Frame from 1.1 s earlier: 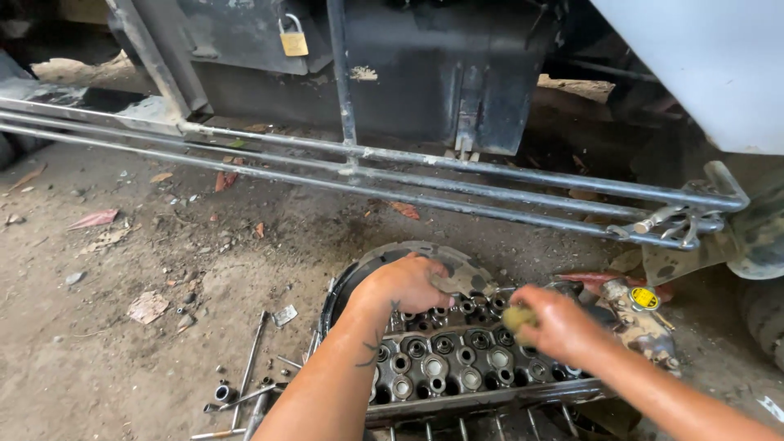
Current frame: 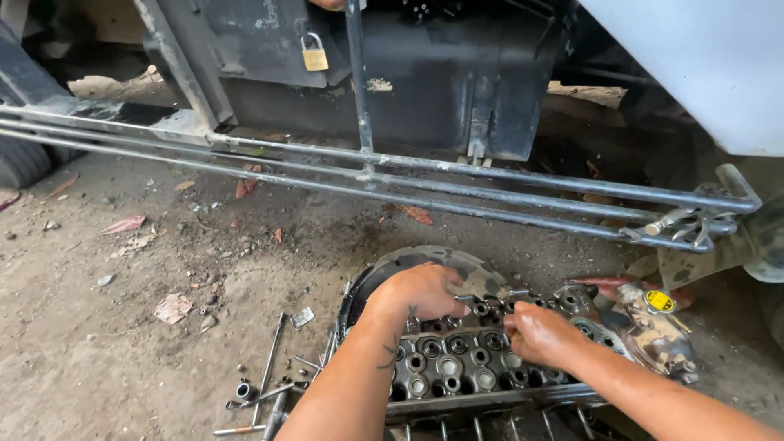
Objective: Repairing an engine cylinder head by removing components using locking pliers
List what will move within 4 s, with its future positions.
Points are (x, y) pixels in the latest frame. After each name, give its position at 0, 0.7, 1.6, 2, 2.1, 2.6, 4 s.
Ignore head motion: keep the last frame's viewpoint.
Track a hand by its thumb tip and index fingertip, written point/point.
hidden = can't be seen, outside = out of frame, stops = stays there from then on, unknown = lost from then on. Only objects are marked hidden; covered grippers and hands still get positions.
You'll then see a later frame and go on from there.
yellow sponge: hidden hidden (537, 340) (522, 347) (517, 347) (495, 347) (471, 319)
right hand: (517, 342)/(508, 345) (528, 340)/(517, 348) (528, 323)/(526, 325) (529, 343)/(524, 337) (535, 333)/(526, 324) (500, 352)/(491, 338) (478, 335)/(472, 324)

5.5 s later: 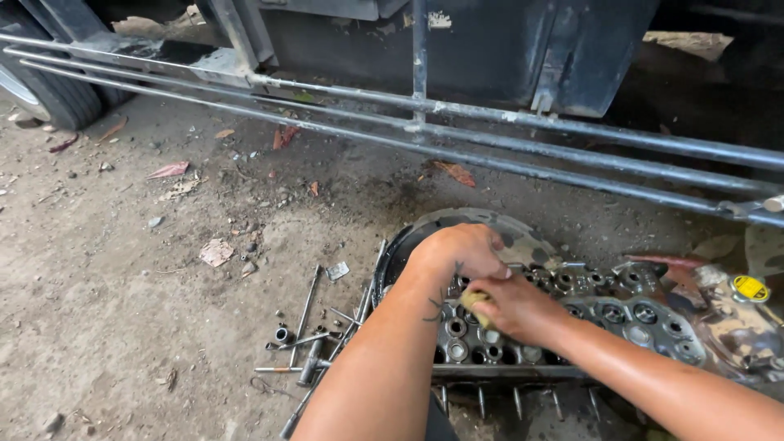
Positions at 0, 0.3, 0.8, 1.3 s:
yellow sponge: (475, 304) (467, 305) (468, 299) (460, 289)
left hand: (503, 271)/(502, 254) (510, 273)/(505, 251) (500, 264)/(510, 255) (492, 263)/(493, 238)
right hand: (475, 312)/(472, 303) (462, 311)/(463, 309) (477, 313)/(469, 303) (473, 297)/(460, 282)

